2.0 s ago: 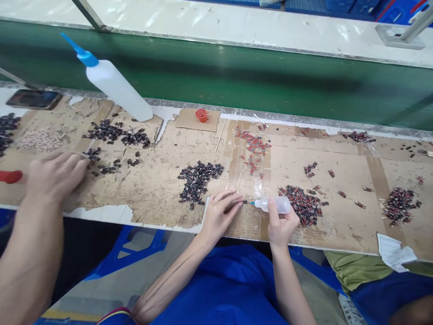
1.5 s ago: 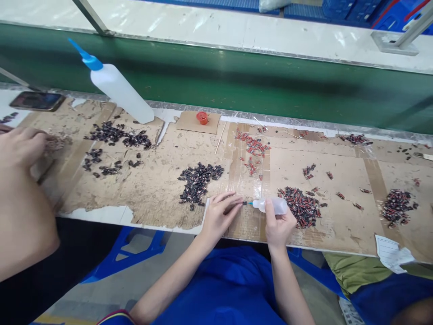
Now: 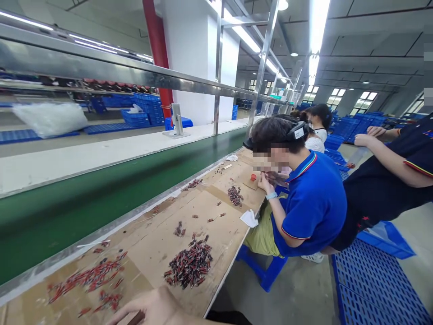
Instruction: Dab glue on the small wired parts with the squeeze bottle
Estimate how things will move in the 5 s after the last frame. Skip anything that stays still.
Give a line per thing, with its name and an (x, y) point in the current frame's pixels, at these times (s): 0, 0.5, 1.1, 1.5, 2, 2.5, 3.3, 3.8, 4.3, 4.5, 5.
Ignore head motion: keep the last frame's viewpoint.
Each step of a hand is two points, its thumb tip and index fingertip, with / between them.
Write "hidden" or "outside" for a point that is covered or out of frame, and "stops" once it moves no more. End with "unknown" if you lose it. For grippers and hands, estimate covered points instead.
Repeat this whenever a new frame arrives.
small clear squeeze bottle with blue tip: outside outside outside outside outside outside (122, 319) (148, 280) (139, 286) (139, 290) (137, 291)
small black plastic part: outside (86, 311) outside outside outside outside hidden hidden hidden hidden hidden
small red wired part: hidden (89, 308) outside (80, 322) (88, 323) outside hidden hidden hidden hidden hidden

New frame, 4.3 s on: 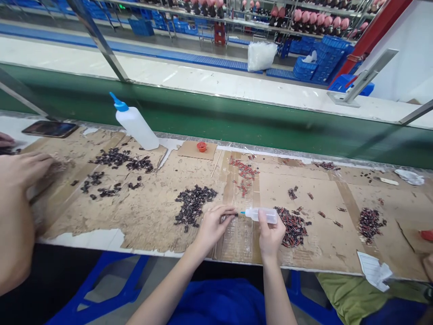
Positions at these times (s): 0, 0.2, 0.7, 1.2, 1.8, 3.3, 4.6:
small clear squeeze bottle with blue tip: (262, 215) (260, 216) (258, 214) (259, 214) (269, 212) (259, 203) (259, 203)
small black plastic part: (236, 214) (236, 214) (236, 214) (236, 213) (236, 213) (226, 204) (242, 218)
small red wired part: hidden hidden hidden hidden hidden (230, 204) (244, 218)
left hand: (232, 216)/(236, 212) (232, 215)/(235, 211) (232, 215)/(235, 213) (232, 214)/(235, 212) (231, 215)/(234, 212) (223, 210)/(228, 206) (240, 220)/(245, 219)
right hand: (261, 211)/(259, 218) (258, 211)/(257, 218) (254, 209)/(255, 218) (255, 209)/(255, 216) (263, 208)/(264, 209) (232, 203)/(229, 202) (246, 216)/(240, 214)

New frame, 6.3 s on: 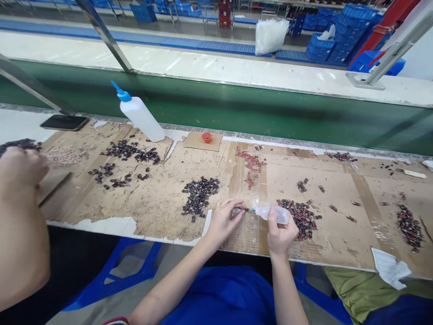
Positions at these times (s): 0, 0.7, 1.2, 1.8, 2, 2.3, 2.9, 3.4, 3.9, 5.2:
small clear squeeze bottle with blue tip: (274, 214) (272, 212) (270, 209) (274, 191) (271, 191) (271, 191) (271, 191) (271, 191) (271, 191) (275, 187)
small black plastic part: (246, 209) (246, 209) (246, 209) (246, 209) (244, 210) (237, 201) (239, 202) (240, 205) (242, 205) hidden
small red wired part: hidden hidden hidden hidden hidden (248, 184) (243, 202) (242, 205) (244, 205) hidden
left hand: (242, 211)/(244, 204) (242, 211)/(244, 206) (242, 210)/(244, 206) (241, 210)/(246, 208) (239, 210)/(244, 210) (233, 203)/(238, 202) (235, 204)/(239, 202) (235, 205)/(242, 205) (239, 207)/(245, 206) (216, 179)/(221, 184)
right hand: (270, 208)/(269, 210) (269, 207)/(269, 211) (267, 205)/(267, 209) (269, 194)/(275, 188) (253, 187)/(253, 189) (247, 185)/(245, 189) (244, 204)/(243, 202) (244, 208)/(238, 205) (247, 207)/(242, 203) (270, 187)/(277, 189)

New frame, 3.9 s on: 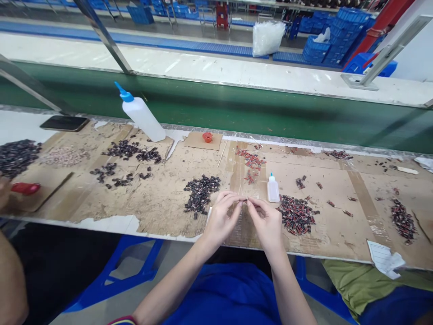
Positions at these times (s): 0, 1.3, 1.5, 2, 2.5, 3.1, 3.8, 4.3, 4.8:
small clear squeeze bottle with blue tip: (273, 190) (275, 183) (281, 185) (276, 208) (270, 207) (271, 208) (274, 191) hidden hidden
small black plastic part: hidden hidden (230, 184) (246, 209) (246, 209) (246, 209) (241, 206) (235, 208) (236, 203)
left hand: (240, 203)/(247, 202) (217, 177)/(222, 182) (228, 186)/(232, 190) (243, 212)/(246, 206) (243, 211)/(244, 208) (243, 211)/(244, 208) (237, 207)/(244, 206) (231, 209)/(237, 209) (231, 205)/(238, 203)
right hand: (248, 203)/(244, 199) (270, 184)/(276, 186) (276, 188)/(282, 185) (272, 203)/(271, 205) (263, 204)/(264, 212) (267, 203)/(266, 211) (270, 192)/(289, 186) (258, 171)/(255, 174) (260, 176)/(260, 177)

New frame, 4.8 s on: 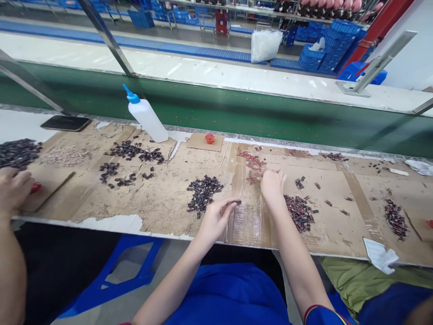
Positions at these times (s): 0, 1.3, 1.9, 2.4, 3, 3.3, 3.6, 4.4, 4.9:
small clear squeeze bottle with blue tip: hidden (276, 184) (276, 184) (275, 184) (276, 198) (270, 202) (268, 202) (272, 202) (267, 203)
small black plastic part: (239, 202) (244, 203) (257, 210) hidden hidden hidden hidden hidden hidden
small red wired part: (259, 177) (246, 203) (258, 210) hidden hidden hidden hidden hidden hidden
left hand: (234, 204)/(240, 202) (243, 206)/(246, 204) (258, 211)/(259, 207) (222, 187)/(225, 190) (244, 210)/(245, 204) (243, 211)/(244, 203) (243, 211)/(244, 204) (242, 209)/(245, 208) (242, 209)/(245, 207)
right hand: (261, 177)/(260, 178) (248, 204)/(244, 203) (261, 212)/(257, 211) (274, 177)/(283, 182) (270, 190)/(271, 200) (265, 194)/(269, 202) (262, 195)/(267, 203) (266, 195)/(268, 203) (261, 196)/(265, 202)

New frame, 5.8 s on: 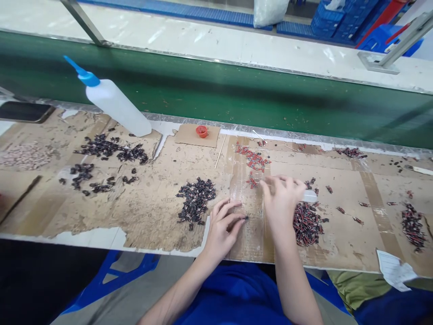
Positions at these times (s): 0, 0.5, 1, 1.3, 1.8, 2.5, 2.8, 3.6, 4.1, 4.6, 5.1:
small clear squeeze bottle with blue tip: (308, 195) (308, 195) (308, 195) (308, 195) (308, 195) (308, 195) (297, 193) (316, 214) (324, 222) (314, 225) (287, 225)
small black plastic part: (246, 218) (236, 209) (241, 209) (241, 214) (244, 219) hidden hidden hidden hidden hidden hidden
small red wired part: hidden (254, 182) (245, 210) (243, 214) (247, 219) hidden hidden hidden hidden hidden hidden
left hand: (241, 219)/(246, 219) (232, 212)/(234, 209) (237, 212)/(242, 209) (239, 216)/(243, 213) (242, 221)/(246, 219) (239, 203)/(244, 196) (213, 189)/(216, 193) (223, 200)/(217, 180) (227, 193)/(228, 189) (248, 214)/(250, 216) (244, 216)/(249, 211)
right hand: (264, 180)/(268, 180) (254, 181)/(254, 187) (247, 210)/(248, 209) (244, 217)/(246, 215) (248, 223)/(251, 216) (303, 202)/(313, 193) (289, 193)/(294, 190) (326, 211)/(318, 207) (338, 216)/(323, 216) (325, 218)/(312, 218) (288, 216)/(283, 221)

